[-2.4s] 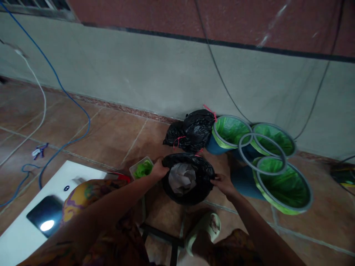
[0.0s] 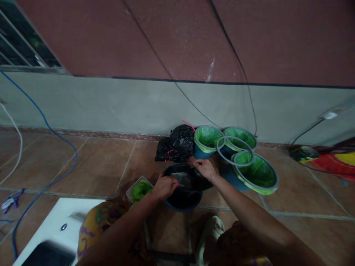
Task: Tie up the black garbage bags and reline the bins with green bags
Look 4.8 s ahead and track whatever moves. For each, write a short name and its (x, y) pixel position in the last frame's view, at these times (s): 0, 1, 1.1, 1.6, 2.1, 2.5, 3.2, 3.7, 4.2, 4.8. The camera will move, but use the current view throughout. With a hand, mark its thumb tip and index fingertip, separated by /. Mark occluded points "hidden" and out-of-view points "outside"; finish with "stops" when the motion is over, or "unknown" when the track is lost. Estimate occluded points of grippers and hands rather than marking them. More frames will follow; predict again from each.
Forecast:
black garbage bag with red drawstring: (185, 183) (189, 191) (192, 192) (192, 193) (190, 194) (185, 188) (185, 192) (185, 189) (187, 191) (188, 194)
left hand: (176, 185)/(177, 189) (170, 168)/(169, 172) (172, 168)/(173, 171) (185, 163)/(187, 162) (186, 173)/(187, 167) (163, 170)/(163, 174) (178, 167)/(181, 171) (166, 162)/(166, 165) (185, 169)/(186, 174) (194, 181)/(194, 182)
right hand: (194, 163)/(191, 166) (197, 154)/(194, 158) (195, 156)/(195, 162) (188, 171)/(185, 162) (188, 164)/(189, 172) (214, 149)/(214, 150) (189, 180)/(192, 186) (196, 173)/(200, 180) (192, 174)/(192, 177) (191, 174)/(188, 178)

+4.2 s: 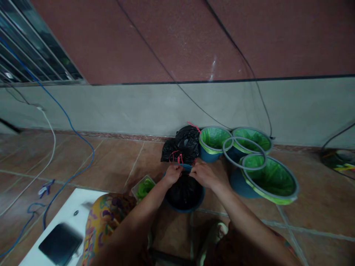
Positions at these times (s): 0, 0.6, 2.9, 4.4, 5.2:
left hand: (184, 168)/(185, 173) (192, 180)/(192, 182) (184, 168)/(183, 170) (177, 173)/(174, 179) (188, 176)/(187, 181)
right hand: (191, 174)/(191, 177) (188, 173)/(186, 177) (188, 164)/(187, 167) (191, 175)/(194, 182) (186, 164)/(183, 169)

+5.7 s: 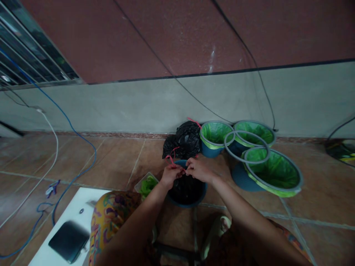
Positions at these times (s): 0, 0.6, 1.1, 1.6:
left hand: (184, 169)/(182, 170) (185, 172)/(191, 170) (184, 169)/(184, 173) (182, 177)/(182, 177)
right hand: (187, 173)/(186, 169) (187, 172)/(180, 172) (189, 170)/(186, 174) (194, 171)/(194, 174)

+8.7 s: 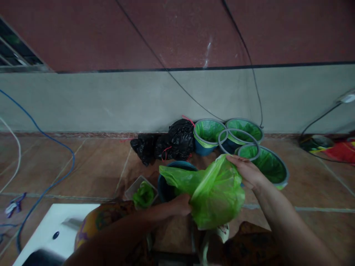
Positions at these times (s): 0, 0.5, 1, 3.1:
green garbage bag: (211, 192) (191, 185) (183, 186) (182, 186)

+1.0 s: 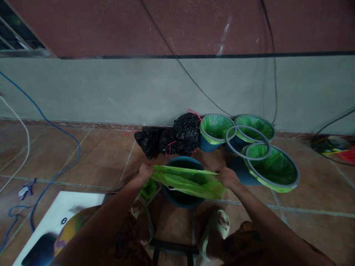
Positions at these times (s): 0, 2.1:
left hand: (154, 166)/(156, 166) (162, 167)/(163, 168)
right hand: (213, 175)/(214, 177) (206, 164)/(207, 164)

